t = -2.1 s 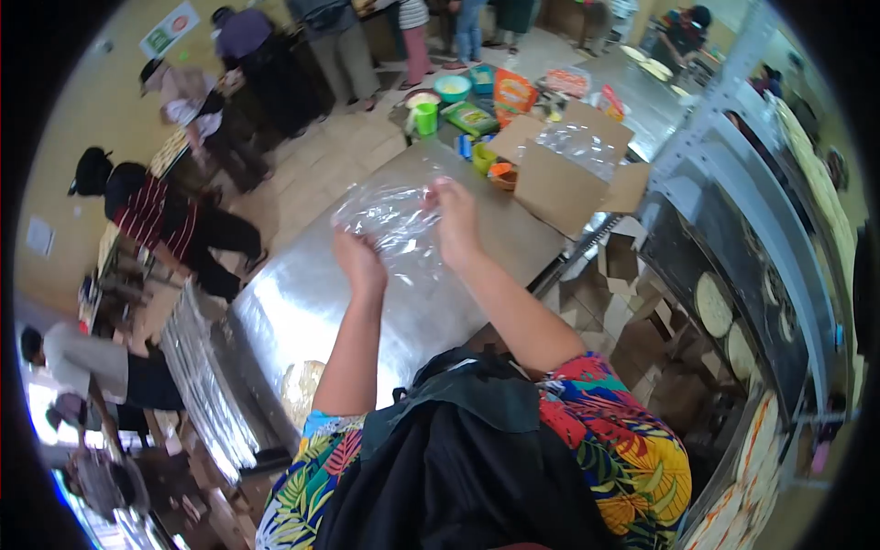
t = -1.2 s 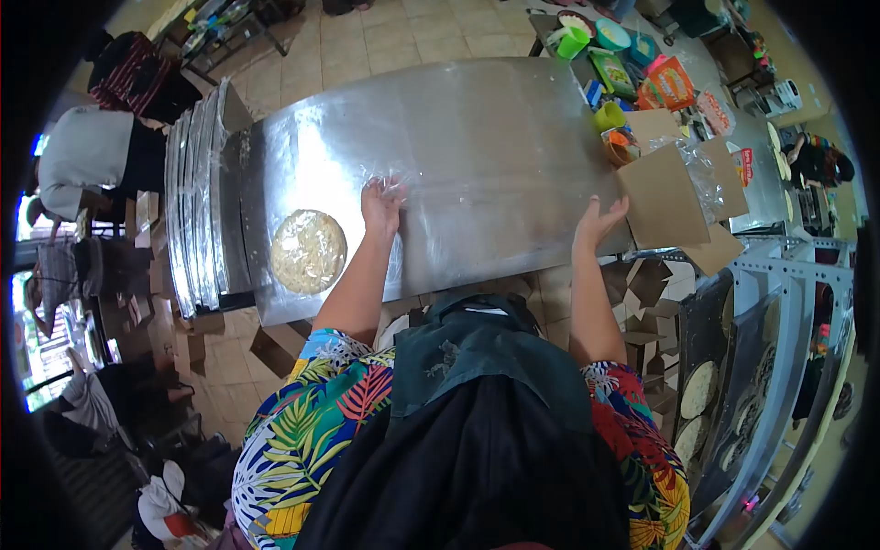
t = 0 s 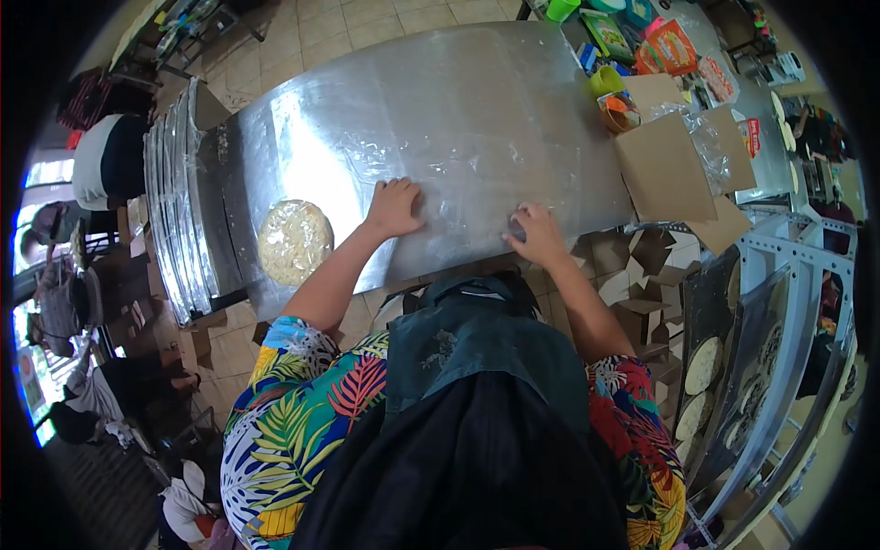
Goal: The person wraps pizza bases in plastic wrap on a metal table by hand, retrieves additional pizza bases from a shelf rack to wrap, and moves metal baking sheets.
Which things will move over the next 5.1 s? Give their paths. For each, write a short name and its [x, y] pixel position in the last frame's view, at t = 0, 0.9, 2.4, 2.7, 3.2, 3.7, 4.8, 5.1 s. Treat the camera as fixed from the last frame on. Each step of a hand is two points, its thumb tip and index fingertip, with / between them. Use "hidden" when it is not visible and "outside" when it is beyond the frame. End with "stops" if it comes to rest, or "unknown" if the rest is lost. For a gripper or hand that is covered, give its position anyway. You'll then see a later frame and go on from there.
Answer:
clear plastic wrap sheet: [467, 186] [528, 153] [528, 153] [528, 153] [528, 153] [489, 188] [395, 186] [378, 186]
round pizza base: [703, 364] [703, 364] [688, 319] [648, 255] [480, 181] [464, 185] stops
left hand: [415, 218]/[415, 200] [645, 252]/[657, 236] [711, 278]/[702, 295] [635, 208]/[640, 218] [421, 160]/[442, 158] [418, 157]/[406, 149] [335, 193]/[321, 194] [332, 206]/[325, 211]
right hand: [517, 235]/[517, 218] [687, 366]/[685, 363] [691, 356]/[688, 337] [682, 292]/[669, 270] [539, 169]/[519, 167] [578, 216]/[592, 220] [371, 175]/[368, 161] [330, 137]/[326, 138]

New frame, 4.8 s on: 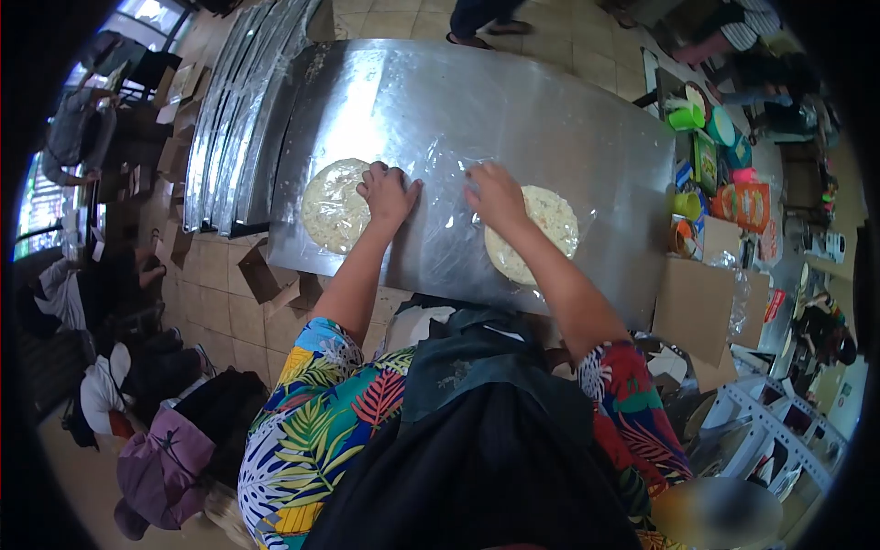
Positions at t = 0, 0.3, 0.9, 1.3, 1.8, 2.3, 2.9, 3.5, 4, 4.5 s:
clear plastic wrap sheet: [474, 206] [457, 197] [526, 211] [535, 228] [538, 233] [482, 216] [347, 203] [324, 189] stops
round pizza base: [532, 234] [532, 234] [532, 234] [532, 234] [537, 236] [477, 221] [344, 204] [324, 189] stops
clear plastic wrap sheet: hidden hidden hidden hidden hidden hidden hidden hidden [714, 285] [762, 400]
left hand: [416, 183]/[400, 175] [407, 193]/[397, 194] [483, 239]/[473, 237] [546, 290]/[546, 283] [519, 229]/[514, 203] [437, 223]/[433, 204] [319, 197]/[290, 184] [395, 157]/[368, 126] [684, 242]/[710, 213] [680, 283]/[677, 269]
right hand: [468, 191]/[471, 175] [439, 126]/[434, 124] [543, 135]/[541, 137] [590, 213]/[597, 208] [582, 254]/[580, 251] [528, 216]/[519, 207] [382, 199]/[389, 176] [650, 225]/[652, 220] [729, 301]/[732, 306] [761, 425]/[764, 418]

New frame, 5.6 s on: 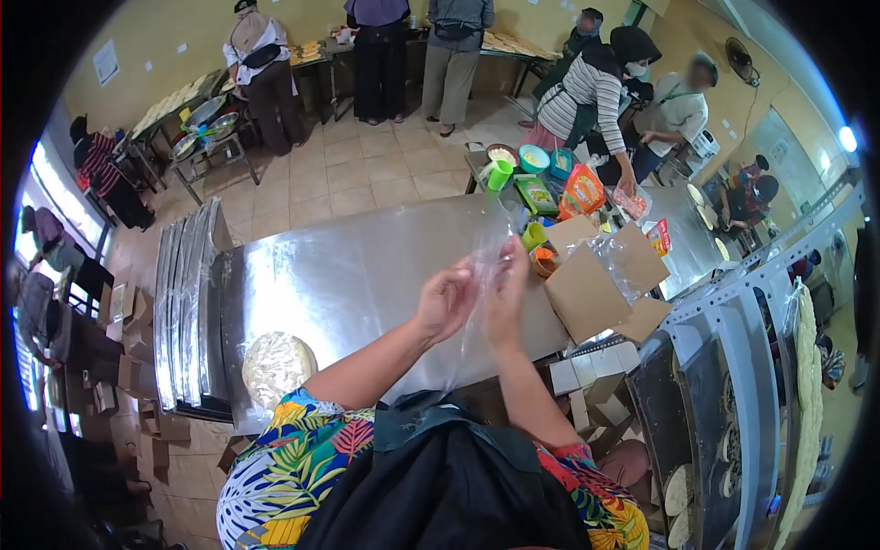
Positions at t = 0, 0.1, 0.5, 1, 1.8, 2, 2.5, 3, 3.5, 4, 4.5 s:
clear plastic wrap sheet: [481, 282] [447, 280] [411, 297] [434, 308] [425, 305] [431, 313] [434, 320] [433, 329] [455, 328] [444, 324] [444, 324]
left hand: [455, 255]/[495, 248] [426, 263]/[461, 259] [385, 286]/[406, 285] [391, 290]/[395, 311] [348, 279]/[345, 278] [350, 292]/[345, 287] [387, 306]/[389, 287] [386, 339]/[384, 312] [416, 329]/[433, 285] [430, 305]/[446, 257] [627, 403]/[637, 399]
right hand: [485, 267]/[506, 245] [448, 266]/[468, 243] [427, 292]/[441, 281] [457, 298]/[452, 303] [524, 304]/[522, 301] [525, 328]/[533, 322] [429, 344]/[421, 330] [433, 359]/[423, 344] [434, 366]/[424, 345] [574, 347]/[576, 341] [673, 492]/[671, 489]

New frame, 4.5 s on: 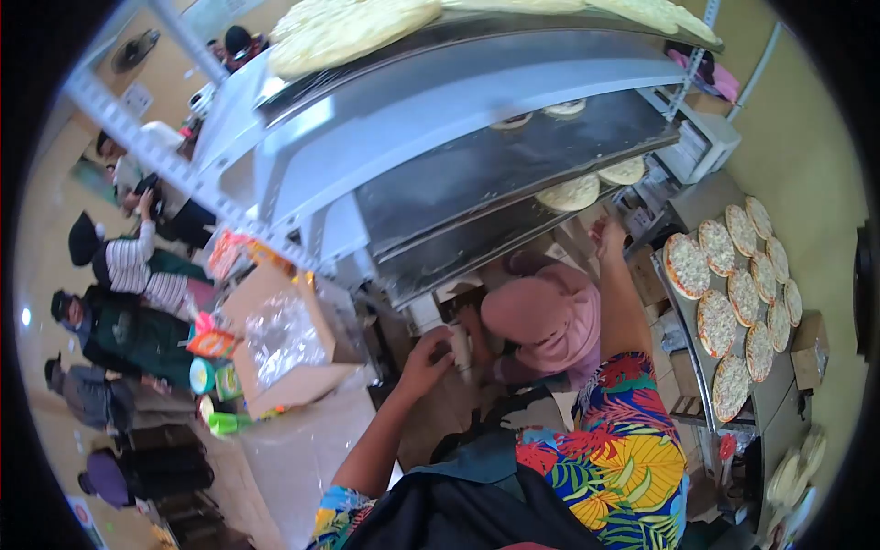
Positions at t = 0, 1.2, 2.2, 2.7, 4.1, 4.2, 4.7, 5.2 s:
clear plastic wrap sheet: [303, 461] [303, 461] [303, 461] [303, 461] [350, 533] [351, 531] [341, 516] [366, 467]
round pizza base: [568, 192] [537, 214] [384, 446] [361, 524] [361, 507] stops
left hand: [452, 356]/[450, 333] [493, 187]/[492, 182] [355, 498]/[357, 468] outside/[348, 539] [366, 520]/[347, 516] [358, 525]/[344, 524] [375, 493]/[341, 490] [339, 416]/[341, 407]
right hand: [602, 213]/[597, 213] [575, 180]/[558, 190] [376, 390]/[373, 403] [332, 499]/[344, 500] [348, 491]/[330, 477] [353, 490]/[336, 477] [370, 429]/[358, 413] [381, 422]/[386, 417]

